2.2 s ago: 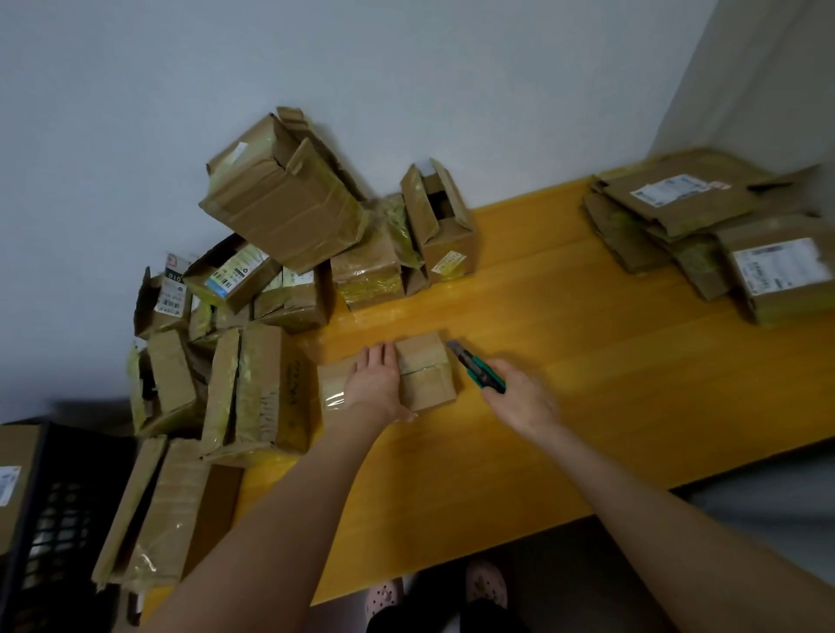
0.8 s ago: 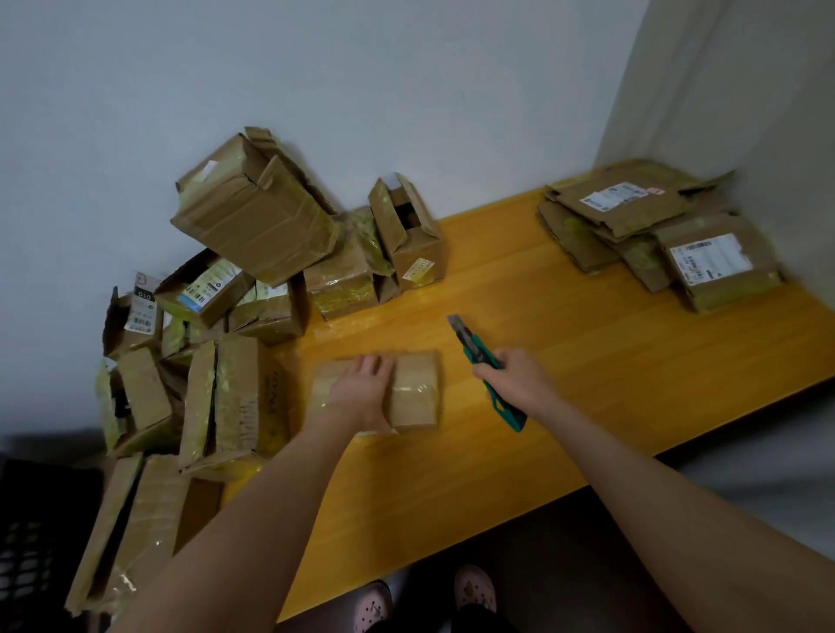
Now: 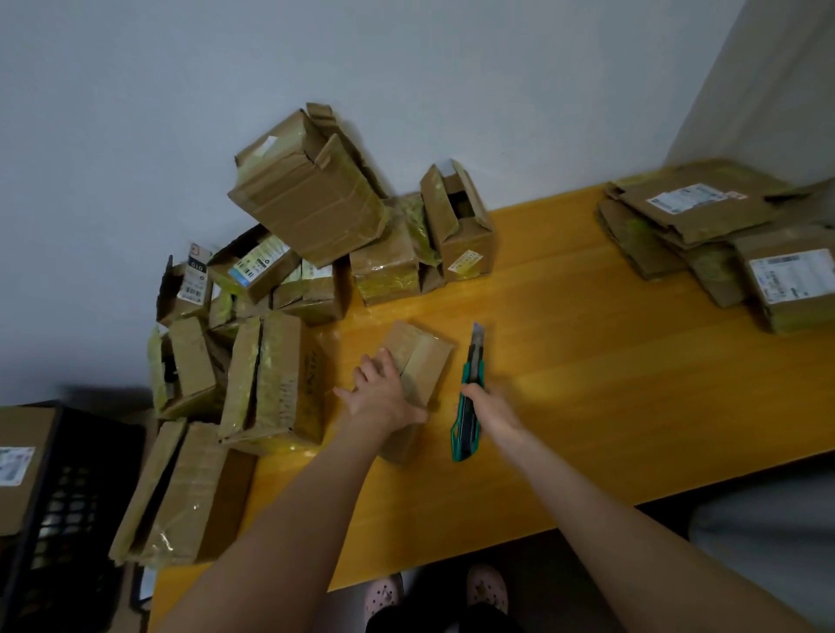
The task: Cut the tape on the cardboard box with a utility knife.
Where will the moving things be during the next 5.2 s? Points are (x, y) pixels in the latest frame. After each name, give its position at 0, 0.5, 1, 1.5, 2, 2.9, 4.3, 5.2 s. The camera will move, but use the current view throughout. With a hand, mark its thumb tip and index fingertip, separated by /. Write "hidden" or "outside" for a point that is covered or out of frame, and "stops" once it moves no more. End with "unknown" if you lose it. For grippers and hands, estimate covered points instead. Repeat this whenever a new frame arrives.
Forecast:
green utility knife: (468, 393) (510, 385) (492, 391) (506, 403) (517, 426) (434, 394) (464, 477) (526, 403)
small cardboard box with white labels: (406, 388) (400, 380) (398, 380) (398, 378) (398, 380) (413, 377) (424, 369) (427, 379)
left hand: (431, 418)/(384, 347) (397, 422)/(414, 342) (398, 422)/(412, 343) (399, 421)/(413, 343) (402, 423)/(411, 343) (400, 373)/(374, 357) (410, 370)/(381, 336) (402, 375)/(381, 358)
right hand: (462, 386)/(457, 398) (489, 376)/(485, 354) (481, 379)/(478, 352) (491, 394)/(503, 394) (497, 400)/(503, 399) (444, 350)/(442, 363) (440, 390)/(452, 386) (511, 390)/(520, 373)

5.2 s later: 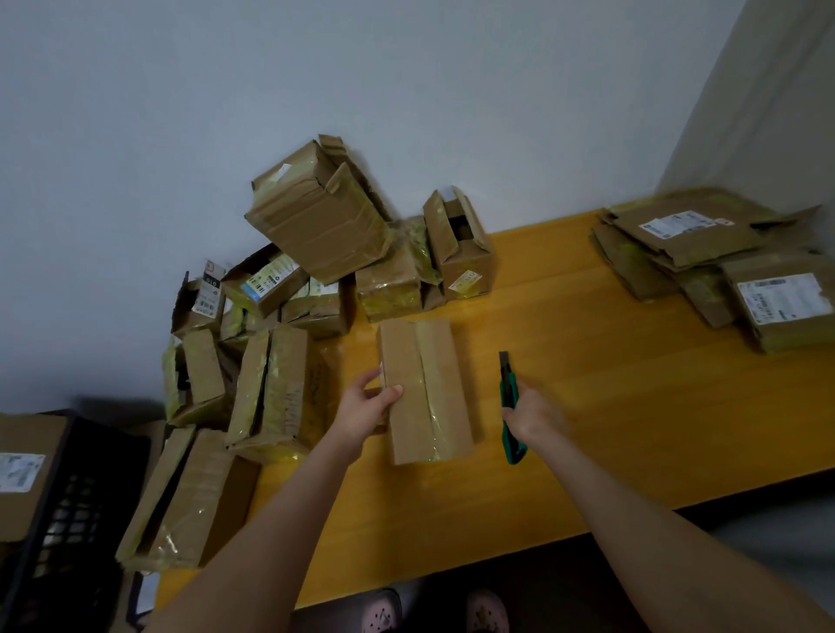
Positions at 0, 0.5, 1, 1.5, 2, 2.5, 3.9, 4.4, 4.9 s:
green utility knife: (510, 406) (514, 404) (514, 404) (514, 404) (514, 404) (501, 392) (479, 371) (493, 390) (498, 406)
small cardboard box with white labels: (424, 392) (430, 397) (433, 392) (438, 391) (436, 388) (414, 388) (406, 374) (410, 373) (420, 386)
left hand: (401, 387)/(380, 371) (411, 395)/(388, 368) (425, 389)/(407, 374) (427, 390)/(413, 369) (427, 381)/(403, 362) (402, 385)/(377, 357) (394, 370)/(363, 361) (394, 370)/(368, 351) (409, 384)/(384, 364)
right hand: (506, 404)/(515, 388) (421, 395)/(457, 372) (440, 392)/(469, 376) (461, 396)/(473, 370) (450, 372)/(468, 367) (498, 414)/(510, 414) (463, 376)/(470, 380) (490, 392)/(502, 368) (456, 364)/(482, 353)

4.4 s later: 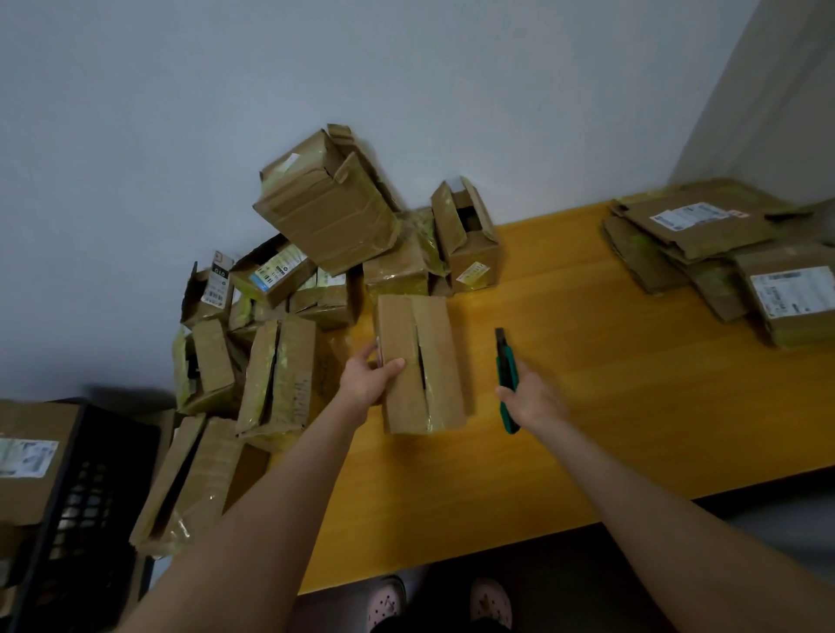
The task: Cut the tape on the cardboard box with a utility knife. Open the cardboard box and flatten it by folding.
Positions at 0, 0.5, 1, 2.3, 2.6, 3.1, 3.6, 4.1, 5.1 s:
green utility knife: (506, 380) (544, 402) stops
small cardboard box with white labels: (419, 364) (428, 377) (438, 364) (434, 368) (435, 365) (442, 371) (416, 327) (447, 309) (449, 322)
left hand: (403, 360)/(377, 342) (418, 374)/(392, 355) (436, 364)/(413, 347) (387, 340)/(387, 344) (379, 337)/(382, 346) (418, 323)/(416, 341) (363, 290)/(302, 254) (356, 316)/(368, 306) (383, 310)/(393, 289)
right hand: (498, 383)/(511, 359) (465, 355)/(490, 345) (458, 347)/(481, 327) (468, 352)/(462, 350) (485, 362)/(488, 353) (471, 346)/(509, 317) (488, 304)/(483, 326) (531, 293)/(525, 292) (536, 288)/(507, 300)

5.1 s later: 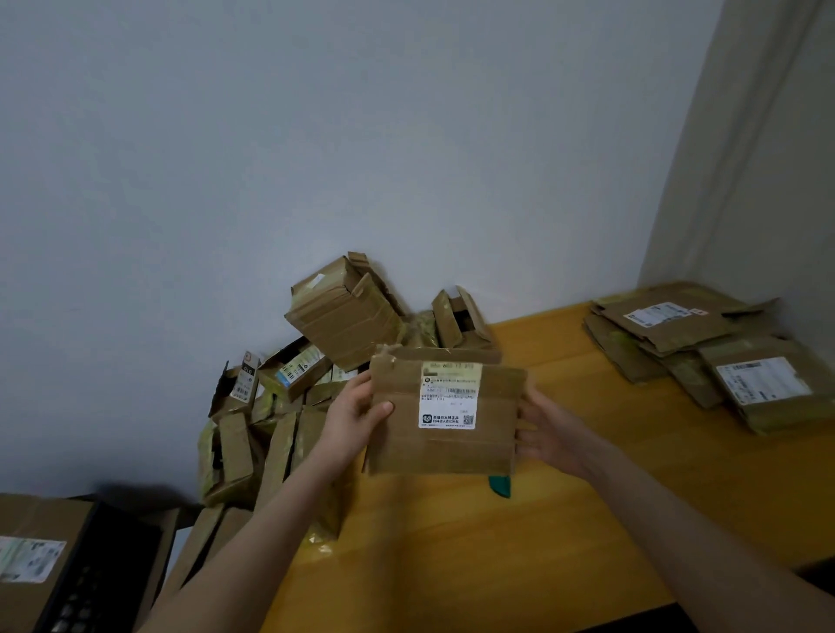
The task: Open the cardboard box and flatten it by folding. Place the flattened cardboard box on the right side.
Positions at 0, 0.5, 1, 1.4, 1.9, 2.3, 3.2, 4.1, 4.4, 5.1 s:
small cardboard box with white labels: (446, 412) (470, 415) (450, 416) (450, 415) (458, 422) (467, 441) (441, 487) (448, 527) (449, 521) (438, 502)
left hand: (390, 403)/(399, 384) (417, 417)/(434, 409) (397, 389)/(382, 392) (402, 430)/(391, 402) (398, 438)/(418, 429) (403, 447)/(385, 430) (387, 475)/(358, 460) (429, 500)/(418, 473) (429, 494)/(417, 463) (397, 528)/(373, 504)
right hand: (519, 382)/(496, 392) (493, 424)/(503, 427) (529, 396)/(528, 399) (523, 394)/(516, 392) (524, 376)/(509, 396) (504, 429)/(505, 418) (486, 459)/(490, 435) (435, 506)/(439, 474) (433, 503)/(437, 469) (494, 491)/(504, 489)

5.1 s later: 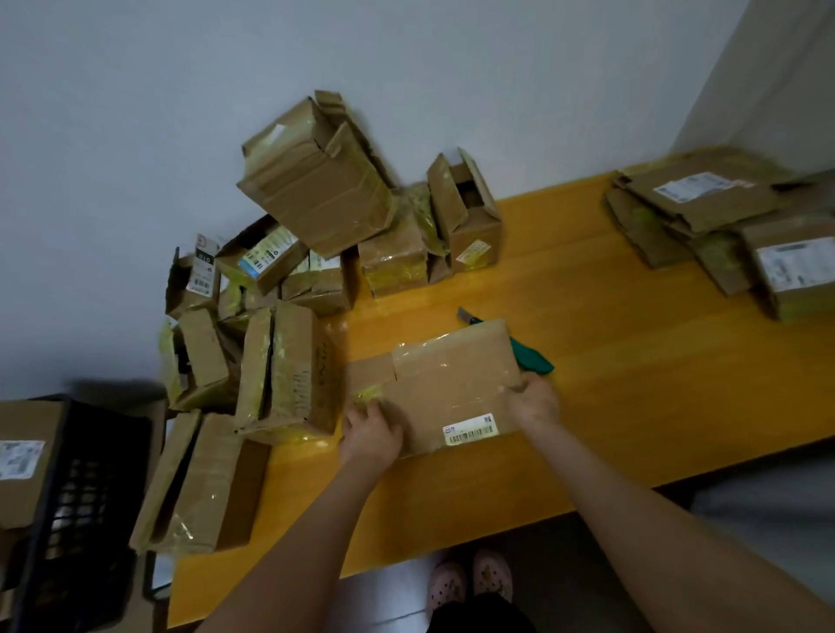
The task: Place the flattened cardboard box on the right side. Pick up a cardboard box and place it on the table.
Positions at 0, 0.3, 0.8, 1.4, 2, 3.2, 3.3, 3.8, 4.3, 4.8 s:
small cardboard box with white labels: (434, 392) (447, 339) (585, 252) (760, 211) (768, 221) stops
cardboard box with yellowish tape and black print: (288, 372) (288, 372) (288, 372) (288, 372) (288, 372) (291, 373) (296, 376) (335, 353) (380, 332) (360, 351)
left hand: (397, 424)/(368, 400) (388, 350)/(347, 334) (524, 238)/(516, 240) (738, 186)/(706, 188) (654, 259)/(627, 227) (259, 319)/(234, 309) (261, 314)/(243, 313) (282, 260)/(289, 291) (344, 289)/(342, 289) (378, 352)/(361, 294)
right hand: (501, 386)/(510, 383) (540, 327)/(549, 315) (710, 235)/(747, 204) (788, 243)/(801, 192) (712, 253)/(704, 220) (319, 326)/(331, 329) (321, 319)/(335, 331) (356, 275)/(362, 309) (408, 298)/(415, 312) (431, 341)/(444, 337)

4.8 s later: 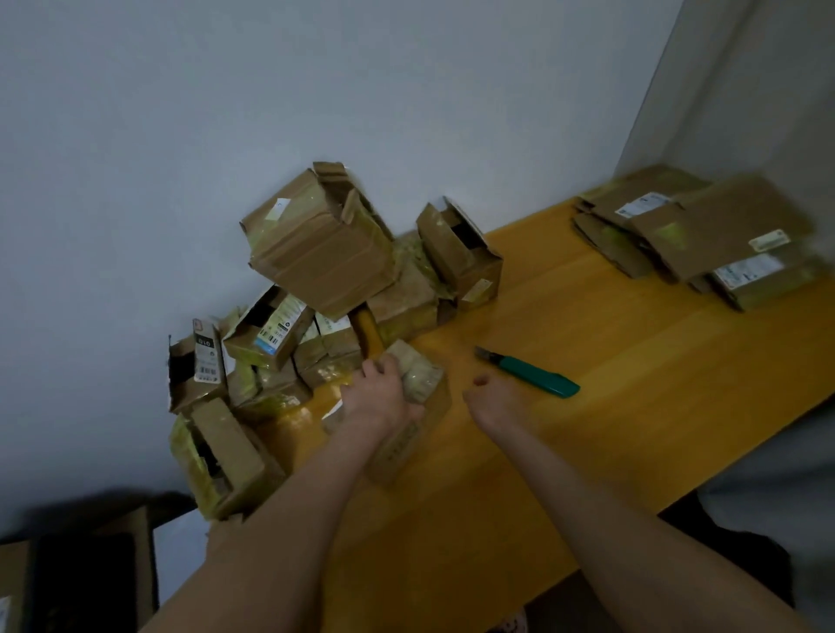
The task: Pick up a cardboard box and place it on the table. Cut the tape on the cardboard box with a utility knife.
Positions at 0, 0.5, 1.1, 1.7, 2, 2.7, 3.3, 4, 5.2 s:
green utility knife: (530, 373) (525, 374) (470, 415) (469, 421) (470, 421) (483, 448) (448, 418) (426, 371) (441, 429)
cardboard box with yellowish tape and black print: (391, 410) (382, 409) (371, 407) (374, 407) (372, 407) (373, 407) (403, 437) (401, 403) (400, 406)
left hand: (423, 409)/(390, 353) (411, 423)/(402, 352) (385, 438)/(402, 373) (386, 438)/(399, 375) (389, 439)/(398, 377) (389, 440)/(378, 359) (412, 427)/(381, 411) (381, 382)/(345, 368) (378, 364)/(360, 351)
right hand: (470, 386)/(477, 380) (522, 388)/(525, 364) (468, 398)/(465, 381) (457, 412)/(449, 395) (456, 418)/(453, 410) (467, 445)/(469, 433) (442, 406)/(447, 419) (419, 364)/(413, 371) (425, 414)/(422, 391)

